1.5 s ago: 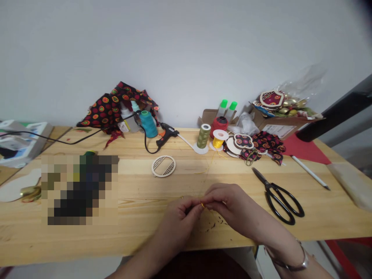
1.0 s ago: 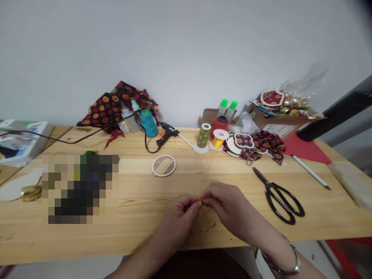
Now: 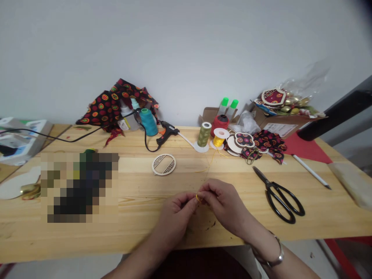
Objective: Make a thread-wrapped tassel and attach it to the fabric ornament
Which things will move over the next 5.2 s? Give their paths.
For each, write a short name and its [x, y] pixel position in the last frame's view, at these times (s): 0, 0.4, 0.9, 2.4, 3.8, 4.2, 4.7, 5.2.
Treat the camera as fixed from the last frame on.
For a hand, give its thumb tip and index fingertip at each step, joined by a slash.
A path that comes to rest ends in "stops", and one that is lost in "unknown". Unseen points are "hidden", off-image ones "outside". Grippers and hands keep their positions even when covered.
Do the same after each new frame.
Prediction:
olive green tassel with yellow cord loop: [196, 198] [200, 197] [199, 196] [203, 193] [187, 193] [169, 185] [203, 194] [205, 195]
left hand: [200, 197]/[205, 199] [200, 196]/[204, 203] [200, 196]/[202, 205] [203, 194]/[206, 202] [187, 189]/[189, 189] [168, 178]/[167, 180] [203, 195]/[205, 207] [206, 197]/[207, 212]
right hand: [202, 192]/[202, 201] [205, 186]/[205, 195] [208, 178]/[203, 188] [207, 184]/[210, 192] [203, 201]/[197, 173] [199, 201]/[194, 207] [204, 192]/[201, 190] [208, 192]/[211, 199]

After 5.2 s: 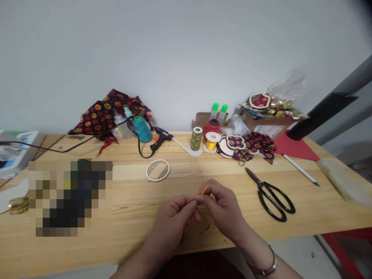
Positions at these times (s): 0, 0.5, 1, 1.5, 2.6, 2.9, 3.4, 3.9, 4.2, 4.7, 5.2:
olive green tassel with yellow cord loop: [196, 199] [182, 194] [162, 190] [166, 191] [170, 196] [170, 196] [174, 192] [177, 191] [178, 189] [197, 198] [194, 197]
left hand: [197, 201]/[199, 216] [188, 194]/[190, 199] [159, 179]/[162, 177] [164, 182]/[167, 180] [172, 183]/[172, 185] [173, 185]/[173, 185] [177, 184]/[176, 182] [179, 185]/[179, 183] [182, 186]/[184, 185] [198, 198]/[198, 216] [195, 198]/[194, 214]
right hand: [200, 195]/[202, 203] [199, 203]/[188, 183] [194, 211]/[188, 194] [205, 199]/[201, 202] [211, 194]/[213, 201] [213, 193]/[216, 199] [209, 187]/[209, 194] [213, 186]/[212, 192] [218, 182]/[215, 186] [198, 197]/[197, 196] [194, 213]/[188, 189]

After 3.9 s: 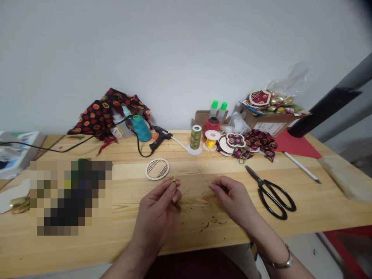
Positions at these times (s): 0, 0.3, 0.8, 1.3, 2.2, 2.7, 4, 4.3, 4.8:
olive green tassel with yellow cord loop: [176, 190] [176, 188] [196, 196] [193, 195] [205, 216] [192, 161] [191, 151] stops
left hand: [178, 184]/[177, 182] [181, 184]/[182, 184] [197, 197]/[197, 215] [194, 196]/[193, 212] [203, 213]/[202, 232] [193, 161]/[195, 170] [191, 151]/[189, 163] stops
right hand: [213, 184]/[211, 191] [218, 180]/[215, 185] [197, 196]/[195, 195] [193, 212]/[187, 187] [199, 193]/[200, 200] [193, 160]/[191, 166] [191, 151]/[192, 154] stops

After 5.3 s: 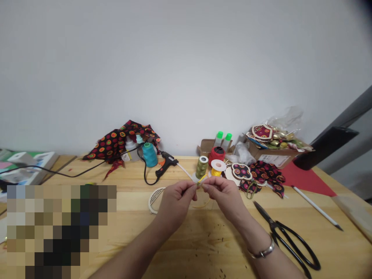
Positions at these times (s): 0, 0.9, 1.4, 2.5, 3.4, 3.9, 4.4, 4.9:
olive green tassel with yellow cord loop: [198, 184] [196, 185] [195, 185] [203, 188] [196, 184] [194, 182] [207, 197] [199, 187]
left hand: [197, 186]/[196, 198] [194, 186]/[196, 196] [193, 185]/[195, 197] [200, 191]/[201, 205] [195, 185]/[195, 198] [192, 182]/[193, 193] [203, 199]/[206, 209] [197, 186]/[196, 198]
right hand: [202, 185]/[201, 186] [201, 189]/[198, 193] [201, 193]/[197, 197] [206, 186]/[205, 189] [202, 194]/[202, 204] [200, 198]/[211, 213] [208, 188]/[205, 190] [204, 189]/[202, 194]

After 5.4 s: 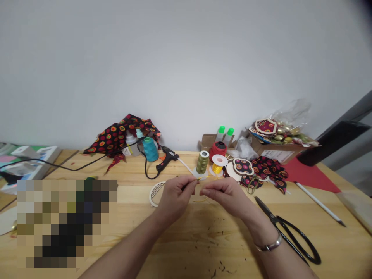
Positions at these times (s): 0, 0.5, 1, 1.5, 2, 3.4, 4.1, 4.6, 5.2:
olive green tassel with yellow cord loop: [198, 181] [206, 193] [200, 182] [197, 181] [203, 188] [200, 182] stops
left hand: [195, 181]/[195, 193] [204, 196]/[210, 203] [198, 183]/[200, 193] [196, 183]/[200, 189] [200, 192]/[205, 201] [198, 178]/[204, 185] [201, 180]/[201, 192] [202, 183]/[202, 188] [202, 185]/[201, 189]
right hand: [202, 191]/[202, 200] [208, 187]/[209, 197] [203, 187]/[202, 196] [202, 192]/[202, 202] [209, 189]/[206, 195] [205, 177]/[204, 179] [200, 184]/[199, 189] [202, 183]/[200, 182] [202, 184]/[200, 185]

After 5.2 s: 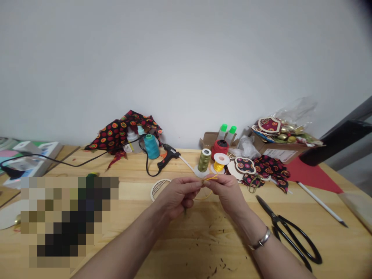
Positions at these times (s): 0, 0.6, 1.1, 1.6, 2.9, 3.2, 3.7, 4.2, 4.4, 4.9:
olive green tassel with yellow cord loop: [203, 181] [204, 181] [199, 177] [196, 177] [208, 188] [203, 180] [199, 178] [198, 178] [198, 178] [207, 191]
left hand: [204, 183]/[203, 187] [205, 184]/[202, 189] [199, 177]/[198, 182] [196, 174]/[196, 179] [207, 188]/[210, 193] [201, 180]/[203, 185] [198, 175]/[198, 180] [198, 176]/[198, 181] [198, 176]/[198, 181] [205, 191]/[208, 194]
right hand: [204, 182]/[202, 183] [204, 183]/[202, 183] [201, 181]/[198, 176] [200, 183]/[196, 187] [209, 179]/[208, 184] [205, 181]/[205, 188] [203, 185]/[197, 188] [201, 189]/[196, 195] [201, 190]/[196, 197] [211, 183]/[208, 190]

